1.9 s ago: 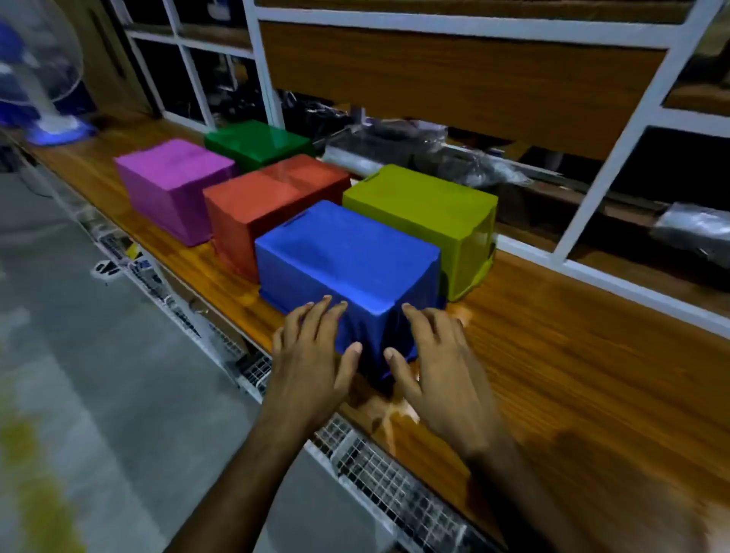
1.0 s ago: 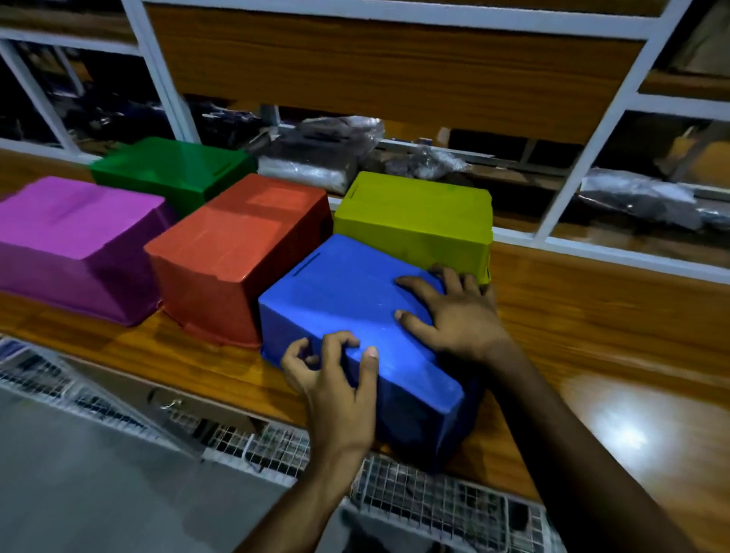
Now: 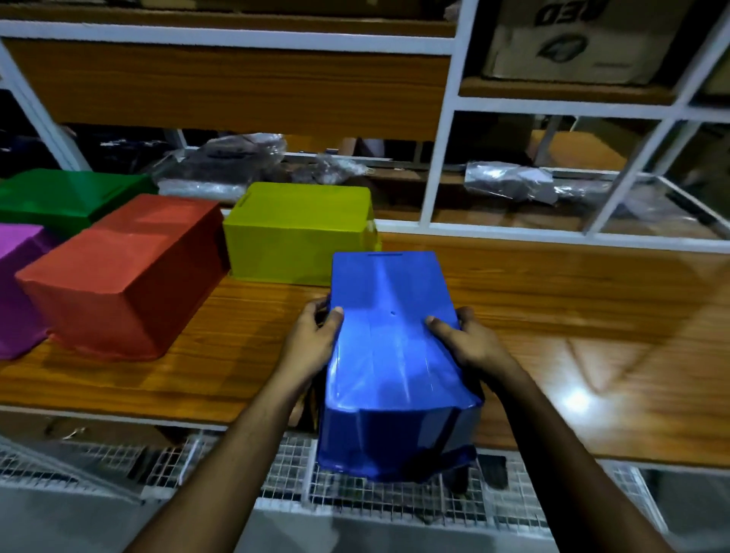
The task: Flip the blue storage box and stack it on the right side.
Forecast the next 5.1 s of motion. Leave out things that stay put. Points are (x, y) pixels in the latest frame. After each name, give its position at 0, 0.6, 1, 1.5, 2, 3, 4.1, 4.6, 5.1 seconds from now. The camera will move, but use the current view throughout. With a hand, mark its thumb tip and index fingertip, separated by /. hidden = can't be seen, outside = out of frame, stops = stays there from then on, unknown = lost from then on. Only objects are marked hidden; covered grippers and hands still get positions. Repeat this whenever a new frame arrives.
blue storage box: (396, 363) (458, 326) (473, 314) (482, 270) (482, 263) (481, 283) (496, 298) (696, 374) outside
left hand: (343, 307)/(335, 301) (399, 282)/(388, 281) (430, 268)/(412, 265) (483, 217)/(444, 240) (453, 220)/(449, 198) (422, 259)/(425, 260) (428, 274)/(435, 256) (604, 315)/(615, 305) outside
right hand: (427, 317)/(442, 320) (484, 286)/(491, 286) (502, 281)/(504, 285) (502, 220)/(494, 217) (506, 238)/(513, 230) (524, 262)/(531, 257) (560, 290)/(545, 277) outside outside

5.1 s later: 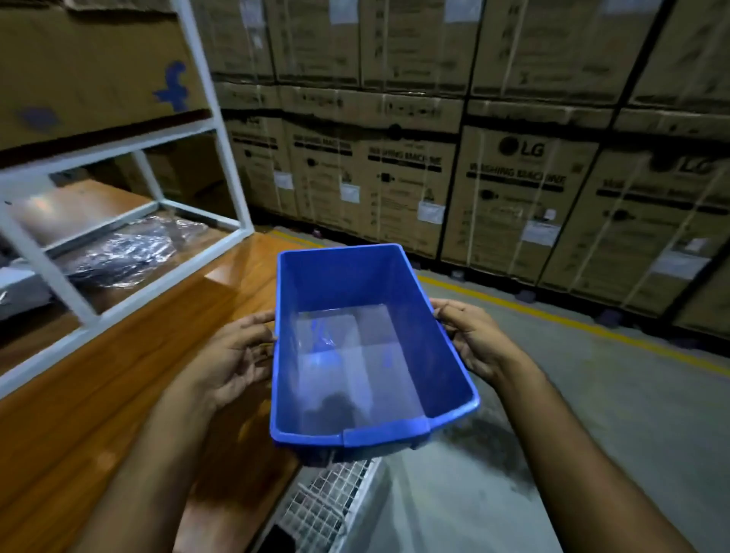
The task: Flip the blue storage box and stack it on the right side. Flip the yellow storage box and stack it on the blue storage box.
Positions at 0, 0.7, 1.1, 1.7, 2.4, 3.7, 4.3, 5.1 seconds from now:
blue storage box: (360, 353) (369, 259) (368, 248) (361, 251) (355, 253) (348, 258) (347, 258) (363, 239)
left hand: (278, 338)/(291, 314) (320, 262)/(310, 253) (335, 263)/(314, 258) (325, 271)/(310, 262) (325, 269)/(308, 255) (318, 265)/(306, 252) (321, 266)/(304, 256) (324, 258)/(308, 257)
right hand: (431, 318)/(414, 306) (401, 232)/(388, 229) (380, 220)/(365, 221) (368, 222)/(358, 225) (382, 253)/(372, 257) (376, 258)/(366, 268) (374, 258)/(362, 265) (390, 206)/(375, 205)

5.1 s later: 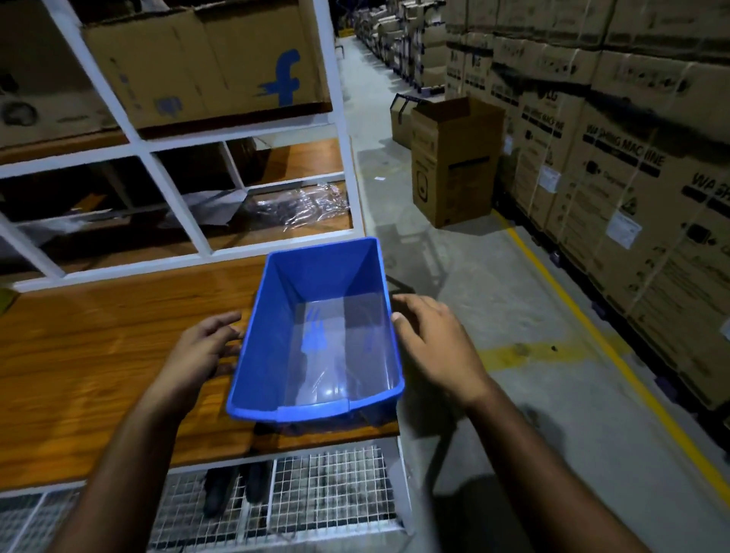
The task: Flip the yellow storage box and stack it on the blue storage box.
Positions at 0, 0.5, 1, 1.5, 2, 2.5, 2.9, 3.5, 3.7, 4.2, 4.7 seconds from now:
left hand: (239, 326)/(244, 311) (78, 353)/(86, 327) outside outside outside outside outside outside outside outside outside
right hand: (397, 314)/(395, 297) (190, 335)/(203, 303) outside outside outside outside outside outside outside outside outside

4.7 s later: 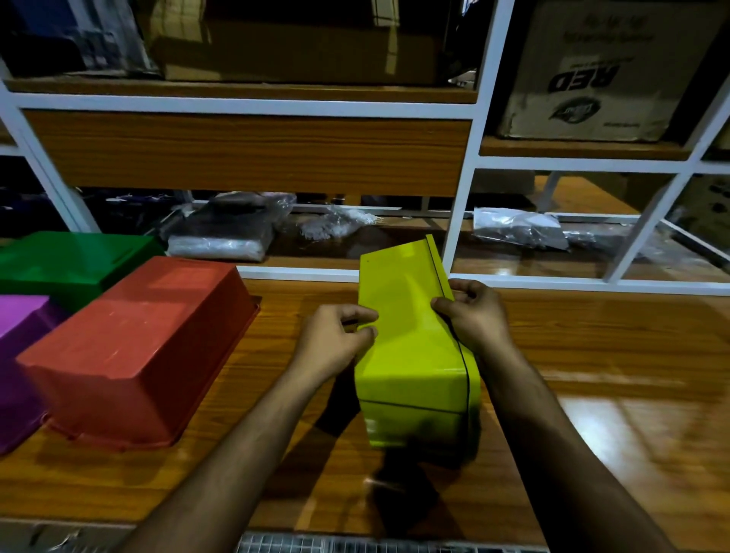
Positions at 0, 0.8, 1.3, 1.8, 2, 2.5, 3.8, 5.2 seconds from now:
yellow storage box: (416, 348) (398, 354) (389, 354) (413, 371) (456, 385) outside outside outside
left hand: (374, 330)/(377, 315) (345, 318)/(336, 323) (321, 344)/(326, 336) (336, 360)/(350, 328) (377, 360)/(395, 330) (675, 427)/(682, 397) outside outside
right hand: (431, 304)/(443, 287) (443, 335)/(447, 314) (454, 342)/(451, 315) (482, 356)/(465, 349) (546, 388)/(529, 378) outside outside outside

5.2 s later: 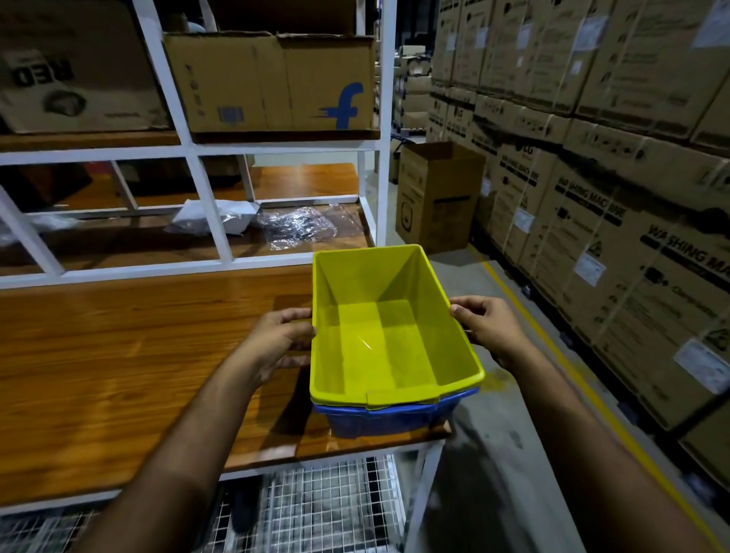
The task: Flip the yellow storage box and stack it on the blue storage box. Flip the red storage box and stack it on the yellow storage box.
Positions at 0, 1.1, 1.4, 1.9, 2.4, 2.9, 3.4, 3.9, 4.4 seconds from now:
yellow storage box: (386, 328) (368, 315) stops
left hand: (317, 332)/(322, 313) (147, 383)/(160, 347) outside outside outside outside outside outside outside
right hand: (454, 309)/(443, 306) (254, 368)/(260, 328) outside/(3, 385) outside outside outside outside outside outside

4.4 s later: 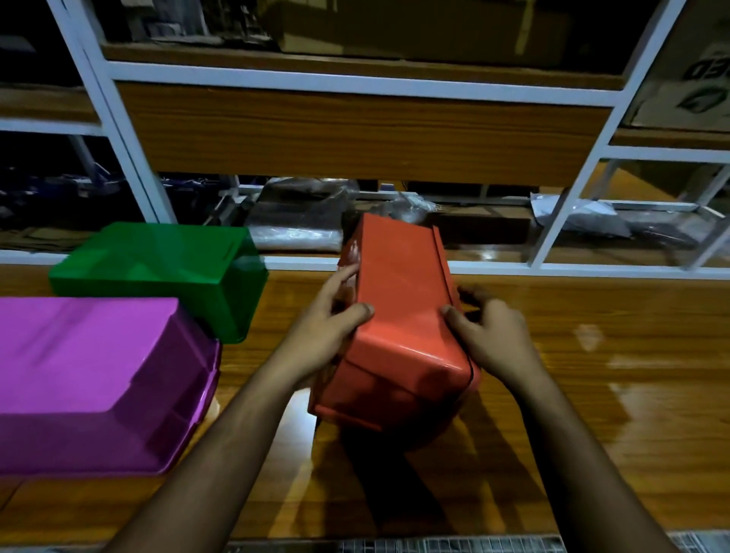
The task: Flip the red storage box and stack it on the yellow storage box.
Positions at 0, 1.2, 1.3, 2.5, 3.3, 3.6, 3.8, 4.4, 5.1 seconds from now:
red storage box: (396, 328) (370, 339) (365, 342) (580, 405) outside outside outside outside outside
left hand: (374, 307)/(365, 265) (316, 313)/(320, 304) (307, 328)/(310, 320) (522, 358)/(536, 336) outside outside outside outside outside
right hand: (441, 307)/(453, 288) (435, 337)/(431, 311) (433, 337)/(429, 306) (726, 446)/(702, 417) outside outside outside outside outside

